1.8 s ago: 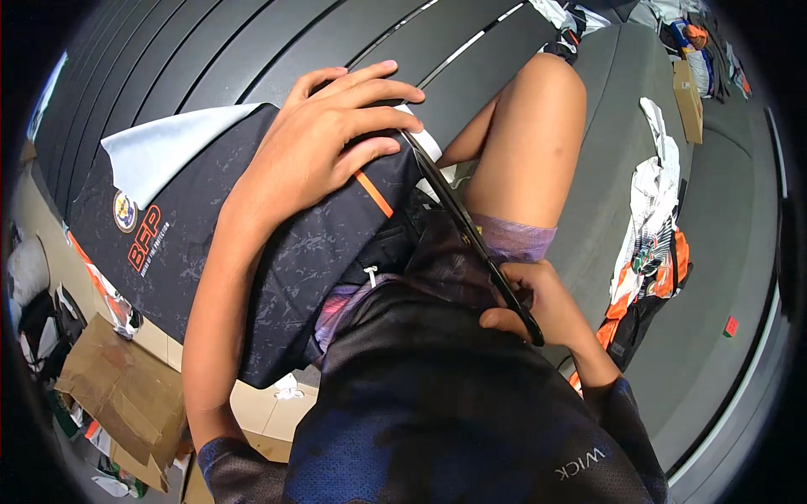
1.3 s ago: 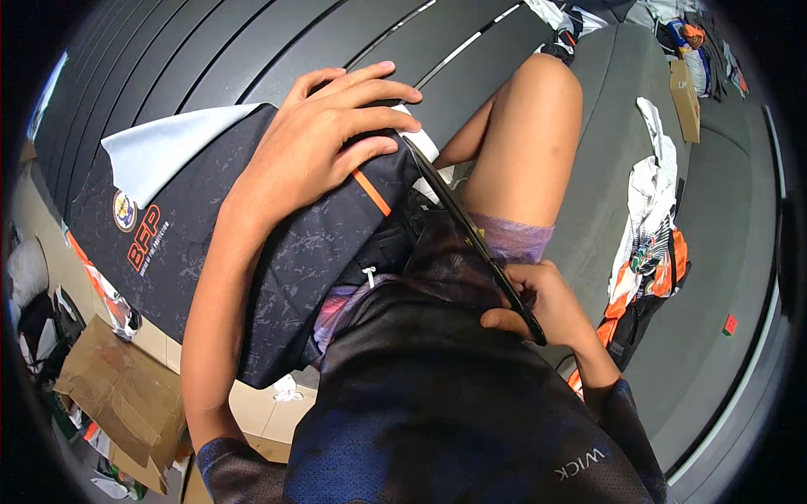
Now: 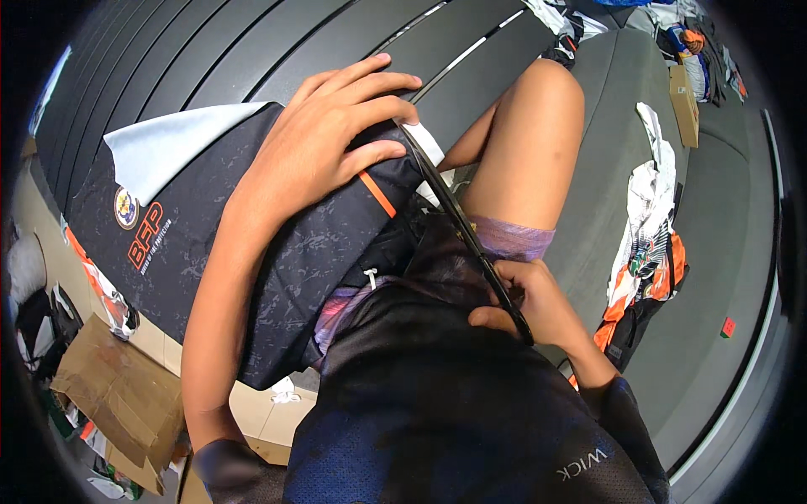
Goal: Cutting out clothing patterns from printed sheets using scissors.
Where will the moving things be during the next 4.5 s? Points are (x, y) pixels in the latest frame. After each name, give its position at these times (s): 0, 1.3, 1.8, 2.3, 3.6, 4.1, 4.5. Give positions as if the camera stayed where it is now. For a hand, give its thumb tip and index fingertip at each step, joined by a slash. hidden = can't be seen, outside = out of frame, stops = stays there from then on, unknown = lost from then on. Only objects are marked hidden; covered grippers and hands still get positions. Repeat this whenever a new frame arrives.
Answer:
large black tailor scissors: (464, 229) (464, 227) (466, 225) (468, 223) outside (683, 175) (683, 175)
black BFP printed fabric: hidden hidden (239, 243) hidden (225, 240) (272, 231) (238, 242)
small white fabric scrap: hidden hidden (430, 143) hidden (413, 155) (394, 136) (376, 119)
right hand: (461, 320)/(495, 299) (461, 312)/(499, 305) (461, 305)/(495, 302) (462, 302)/(502, 299) (392, 95)/(429, 70) (351, 198)/(361, 166) (380, 131)/(394, 100)

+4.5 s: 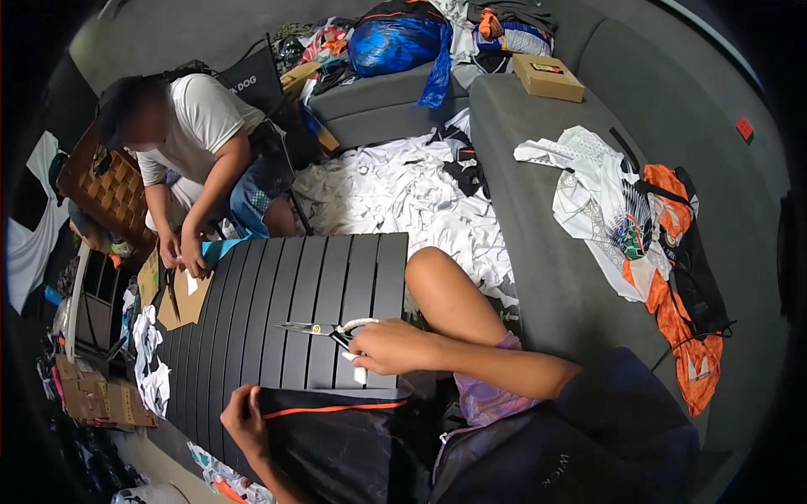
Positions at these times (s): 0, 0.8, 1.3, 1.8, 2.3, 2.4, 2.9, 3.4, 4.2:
black BFP printed fabric: (340, 451) (352, 398) (363, 388) (451, 372) (618, 298) (618, 298) (618, 298) (635, 291) (581, 346)
white patterned WORLDPOOL fabric: (588, 184) (588, 184) (588, 184) (588, 184) (588, 184) (585, 185) (384, 361) (283, 480) (286, 466)
black-and-white mesh-print fabric: (633, 227) (633, 227) (633, 227) (633, 227) (633, 227) (633, 227) (403, 221) (306, 359) (292, 393)
left hand: (252, 390)/(253, 390) (384, 449)/(374, 415) (315, 393)/(291, 363) (413, 384)/(399, 342) (345, 380)/(350, 368) (347, 384)/(352, 372) (359, 356)/(333, 328) (196, 444)/(165, 433) (306, 485)/(284, 488)
right hand: (359, 375)/(360, 355) (288, 338)/(277, 330) (373, 349)/(364, 332) (472, 322)/(459, 314) (621, 217)/(631, 201) (585, 218)/(594, 203) (412, 420)/(410, 418) (666, 246)/(670, 243) (333, 329)/(332, 319)

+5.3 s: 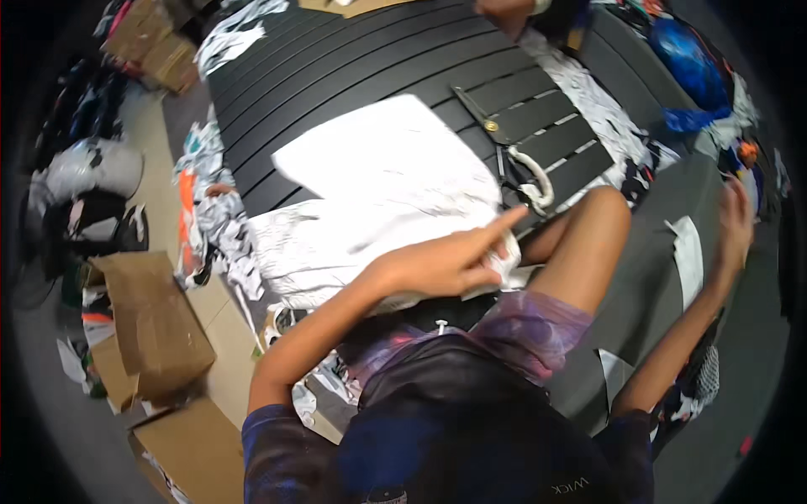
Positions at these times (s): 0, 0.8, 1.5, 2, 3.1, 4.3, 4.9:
white patterned WORLDPOOL fabric: (385, 208) (381, 238) (477, 221) (537, 177) (343, 192) (333, 184) (321, 223)
left hand: (492, 269)/(515, 210) (315, 245)/(303, 217) (360, 208)/(340, 160) (431, 332)/(423, 314) (340, 217)/(336, 181) (391, 219)/(398, 175) (265, 245)/(265, 222)
right hand: (729, 193)/(732, 180) (430, 82)/(429, 79) unknown

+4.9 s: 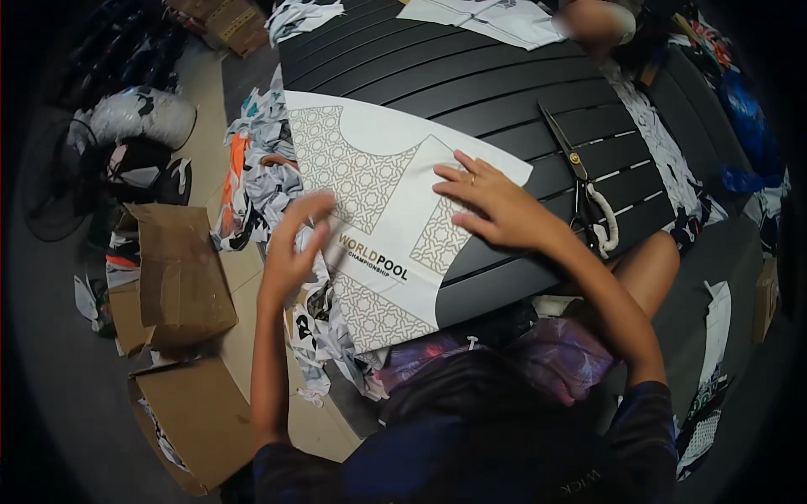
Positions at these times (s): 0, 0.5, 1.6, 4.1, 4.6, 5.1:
white patterned WORLDPOOL fabric: (385, 220) (396, 195) (397, 184) (397, 176) stops
left hand: (320, 231)/(323, 207) (427, 90)/(404, 60) (417, 78)/(398, 52) unknown
right hand: (458, 217)/(441, 186) (480, 271)/(475, 220) (479, 199)/(476, 162) (565, 170)/(573, 149) (565, 171)/(576, 162) (563, 177)/(574, 169)

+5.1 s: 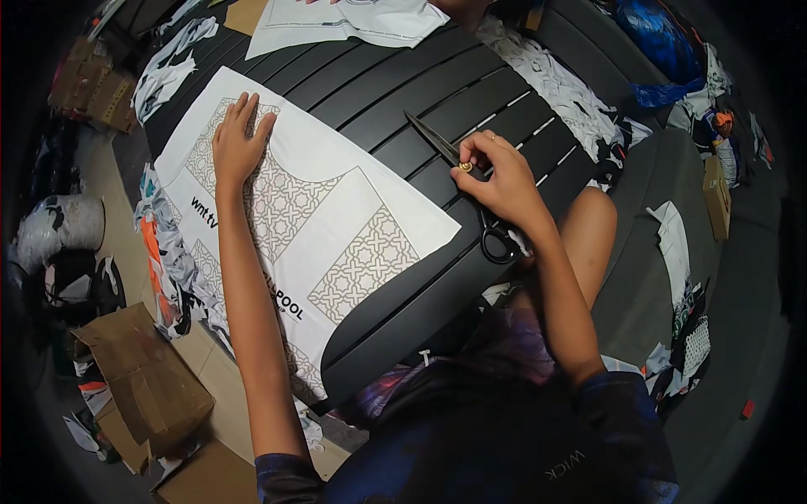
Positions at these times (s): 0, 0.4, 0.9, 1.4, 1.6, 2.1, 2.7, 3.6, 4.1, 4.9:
large black tailor scissors: (473, 178) (474, 176) (484, 148) (496, 147) (496, 147) (478, 148) (501, 166) (501, 162) (504, 156) (504, 156)
white patterned WORLDPOOL fabric: (291, 228) (291, 228) (291, 228) (291, 228) (291, 228) (291, 228) (291, 228) (282, 224) (287, 224) (279, 241)
right hand: (457, 173)/(468, 160) (454, 175)/(457, 147) (483, 164)/(468, 154) (509, 143)/(514, 132) (491, 158)/(502, 134) (506, 155)/(485, 143) (512, 142)/(504, 136) (503, 146)/(501, 138) (434, 198)/(422, 177) (378, 232)/(369, 214)

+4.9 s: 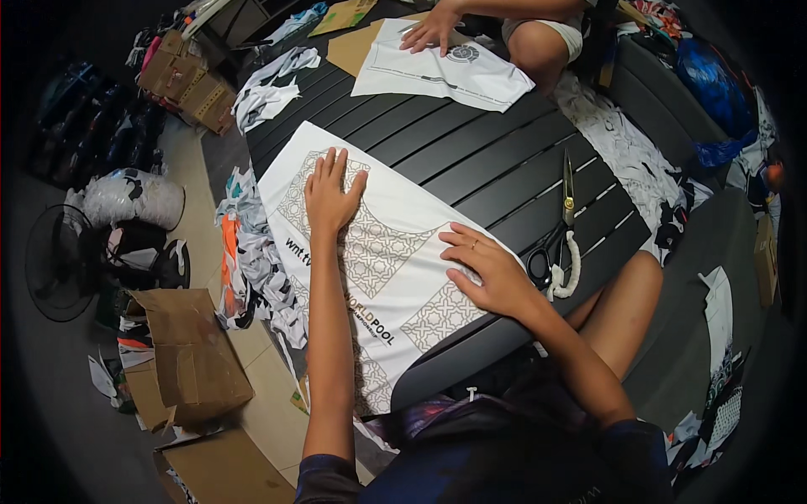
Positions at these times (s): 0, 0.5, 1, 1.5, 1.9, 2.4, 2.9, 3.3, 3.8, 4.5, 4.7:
large black tailor scissors: (565, 220) (565, 220) (565, 220) (565, 220) (565, 220) (583, 240) (588, 252) (568, 338) (528, 390) (533, 361) (532, 354)
white patterned WORLDPOOL fabric: (368, 265) (368, 262) (376, 267) (376, 267) (376, 267) (376, 267) (376, 267) (376, 267) (381, 277) stops
left hand: (363, 175)/(343, 151) (360, 171)/(340, 149) (359, 165)/(339, 143) (391, 192)/(382, 157) (467, 271)/(471, 230) (489, 272)/(492, 229) (504, 288)/(509, 240) (511, 292)/(522, 245) (512, 288)/(511, 249) (498, 285)/(501, 264) (503, 305)/(511, 276)
right hand: (454, 272)/(449, 256) (458, 286)/(453, 267) (458, 281)/(448, 247) (459, 285)/(445, 242) (536, 262)/(540, 234) (573, 290)/(591, 253) (583, 306)/(600, 261) (585, 389)/(559, 359) (555, 443)/(522, 419) (535, 421)/(532, 387) (530, 419)/(534, 385)

